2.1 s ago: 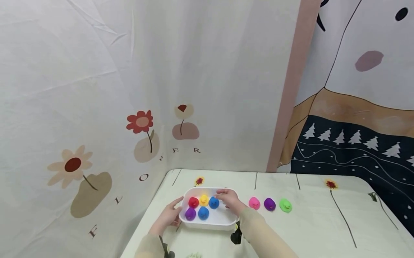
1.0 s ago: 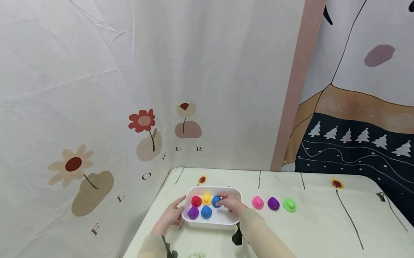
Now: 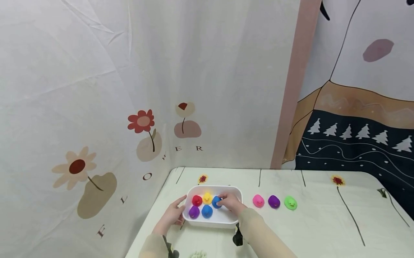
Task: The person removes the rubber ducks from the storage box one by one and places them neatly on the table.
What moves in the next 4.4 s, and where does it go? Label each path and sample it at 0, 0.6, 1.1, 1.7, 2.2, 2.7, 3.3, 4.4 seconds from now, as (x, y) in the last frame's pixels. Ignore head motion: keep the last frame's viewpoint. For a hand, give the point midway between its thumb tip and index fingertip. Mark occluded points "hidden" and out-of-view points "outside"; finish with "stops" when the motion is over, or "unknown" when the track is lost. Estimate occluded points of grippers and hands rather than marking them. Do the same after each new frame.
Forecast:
blue rubber duck: (217, 202) (217, 201) (216, 196) (220, 191) (231, 191) (244, 192) (262, 188) (292, 190)
right hand: (212, 202) (211, 200) (211, 196) (215, 191) (226, 189) (240, 190) (258, 187) (288, 189)

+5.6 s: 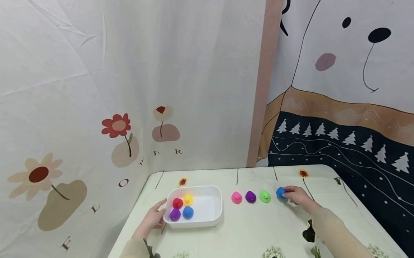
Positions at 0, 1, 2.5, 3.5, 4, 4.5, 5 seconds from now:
right hand: (278, 193) (279, 195) (207, 185) (190, 195) (184, 196) (184, 198) (183, 199)

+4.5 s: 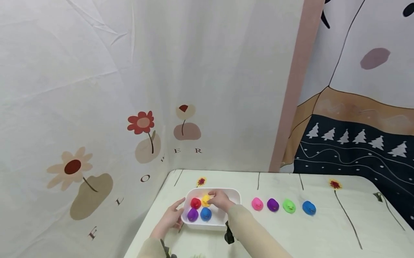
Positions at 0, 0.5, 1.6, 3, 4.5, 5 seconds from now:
yellow rubber duck: (206, 201) (206, 201) (206, 200) (208, 196) (219, 200) (224, 201)
right hand: (202, 199) (201, 200) (200, 201) (201, 197) (213, 201) (217, 202)

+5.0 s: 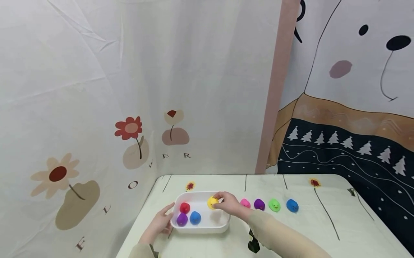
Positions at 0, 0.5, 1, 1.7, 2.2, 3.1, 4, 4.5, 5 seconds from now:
yellow rubber duck: (213, 203) (218, 203) (224, 204) (232, 205) (239, 207) (247, 216) stops
right hand: (206, 204) (212, 204) (218, 204) (226, 204) (233, 207) (242, 216) (242, 220) (242, 220) (234, 211)

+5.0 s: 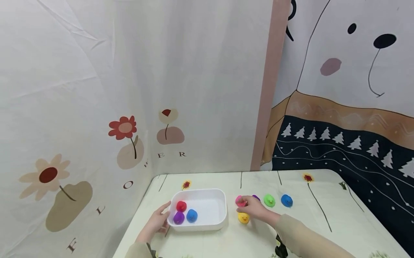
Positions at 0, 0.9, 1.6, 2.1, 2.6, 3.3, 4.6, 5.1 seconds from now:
blue rubber duck: (192, 216) (192, 216) (192, 216) (192, 216) (192, 216) (193, 215) (200, 204) (206, 201)
right hand: (230, 207) (196, 201) (189, 209) (185, 212) (185, 215) (186, 216) (193, 204) (199, 201)

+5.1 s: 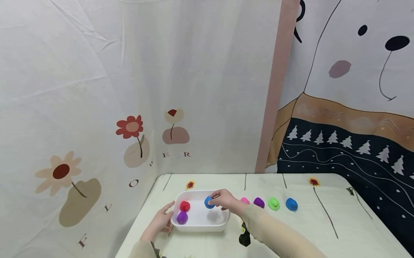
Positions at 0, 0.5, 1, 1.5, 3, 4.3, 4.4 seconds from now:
blue rubber duck: (210, 202) (215, 202) (221, 200) (226, 199) (244, 204) (258, 212) (259, 213)
right hand: (203, 202) (208, 201) (215, 199) (220, 198) (238, 203) (253, 211) (254, 212)

